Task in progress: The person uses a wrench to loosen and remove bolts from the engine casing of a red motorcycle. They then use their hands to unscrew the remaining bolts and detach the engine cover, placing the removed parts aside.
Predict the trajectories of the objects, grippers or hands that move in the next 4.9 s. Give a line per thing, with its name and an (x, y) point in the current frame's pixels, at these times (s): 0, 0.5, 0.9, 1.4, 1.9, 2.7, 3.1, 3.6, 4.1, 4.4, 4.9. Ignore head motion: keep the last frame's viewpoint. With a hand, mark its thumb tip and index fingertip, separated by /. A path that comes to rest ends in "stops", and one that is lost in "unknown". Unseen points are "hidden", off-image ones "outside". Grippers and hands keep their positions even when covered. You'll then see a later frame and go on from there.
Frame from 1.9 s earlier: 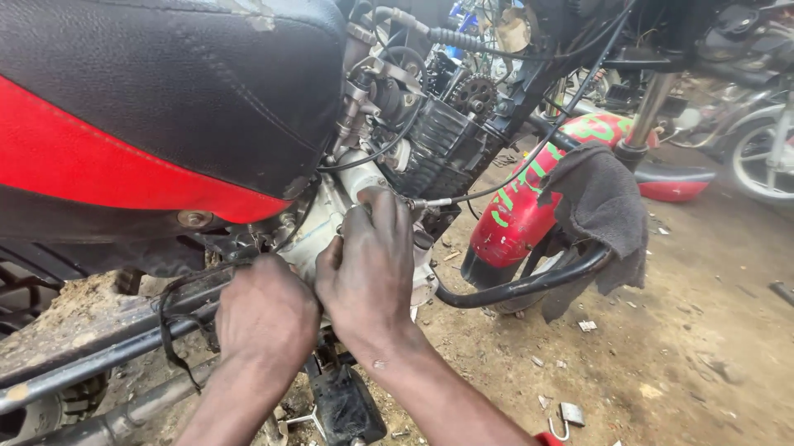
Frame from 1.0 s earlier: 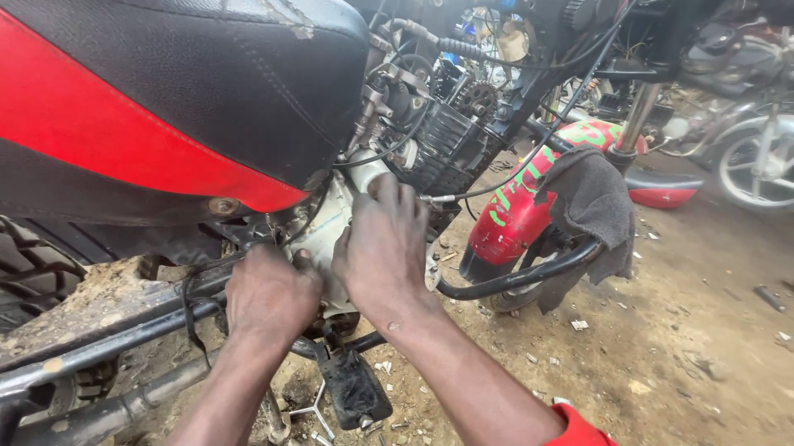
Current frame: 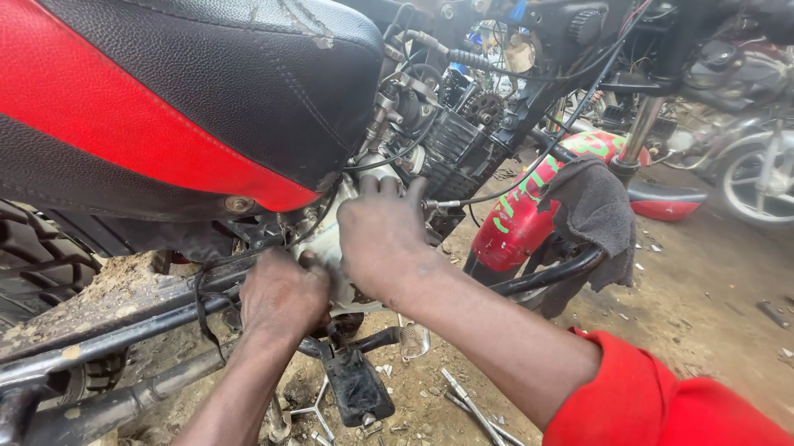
handful of engine cover bolts: hidden hidden hidden hidden (310, 319) (294, 307) (287, 302) (321, 296) (332, 296) (339, 296) (351, 296)
left hand: (322, 263)/(321, 297) (318, 268)/(326, 298) (317, 261)/(316, 292) (326, 268)/(341, 301) (302, 325)/(324, 304) (288, 304)/(299, 304) (299, 317)/(316, 317) (318, 304)/(334, 301) (375, 222)/(361, 250) (368, 250)/(354, 262) (342, 292)/(365, 304)
right hand: (357, 246)/(360, 230) (358, 250)/(370, 231) (348, 244)/(353, 219) (422, 233)/(410, 241) (436, 240)/(431, 251) (414, 237)/(413, 237) (413, 221)/(412, 234) (408, 235)/(420, 242) (437, 237)/(429, 229) (477, 239)/(466, 231) (448, 252)/(441, 259)

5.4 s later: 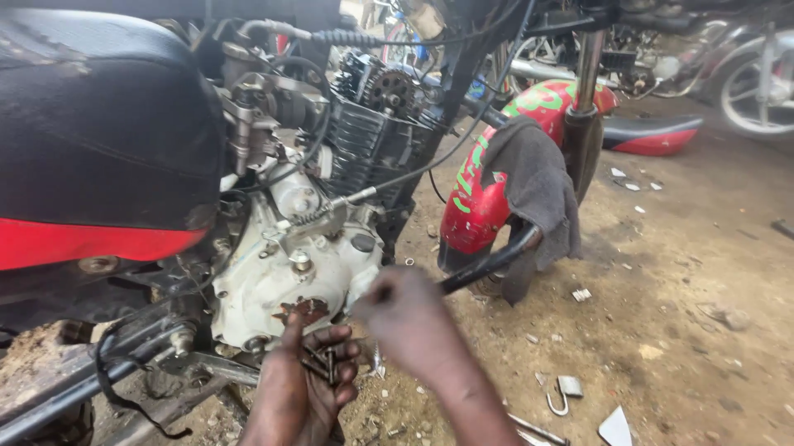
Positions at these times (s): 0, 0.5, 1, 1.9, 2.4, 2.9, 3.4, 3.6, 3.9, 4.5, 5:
handful of engine cover bolts: (325, 362) (362, 346) (347, 339) (372, 370) (369, 361) hidden hidden hidden hidden hidden hidden
left hand: (295, 311)/(339, 323) (354, 314)/(371, 321) (344, 315)/(355, 334) (360, 349)/(375, 357) (357, 341)/(378, 348) (391, 400)/(410, 430) outside outside outside (224, 333)/(201, 322) (252, 317)/(207, 332)
right hand: (343, 313)/(358, 316) (401, 311)/(392, 321) (381, 280)/(375, 283) (379, 301)/(374, 298) (419, 294)/(382, 278) (383, 271)/(386, 283) (377, 276)/(388, 264) (375, 274)/(371, 284) (365, 266)/(383, 254) (374, 267)/(371, 272) (254, 249)/(347, 190)

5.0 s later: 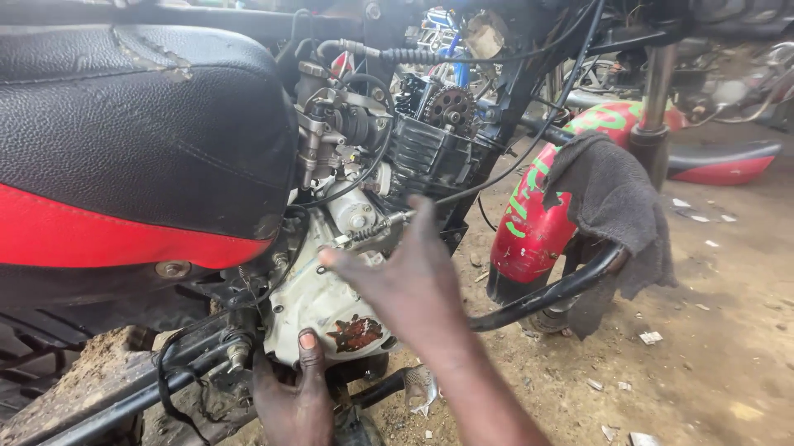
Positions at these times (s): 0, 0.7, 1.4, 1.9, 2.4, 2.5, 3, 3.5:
left hand: (308, 331)/(260, 346) (300, 333)/(256, 345) (298, 331)/(257, 335) (328, 331)/(246, 348) (328, 333)/(261, 331) (327, 334)/(276, 319) (332, 330)/(254, 343) (331, 332)/(254, 353)
right hand: (320, 256)/(409, 203) (314, 253)/(399, 226) (331, 249)/(387, 240) (328, 248)/(383, 248) (330, 246)/(381, 252) (328, 247)/(379, 254) (326, 241)/(368, 266) (330, 241)/(361, 267)

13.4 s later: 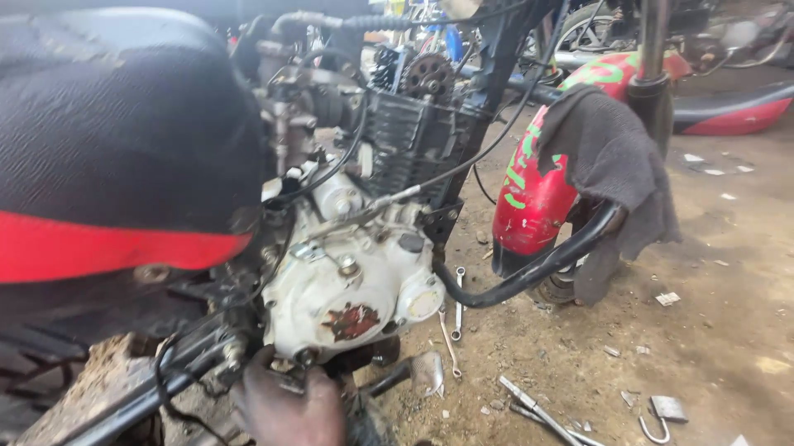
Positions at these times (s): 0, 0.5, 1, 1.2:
left hand: (314, 373)/(268, 350) (402, 307)/(396, 303) (527, 345)/(472, 317) (465, 327)/(451, 308)

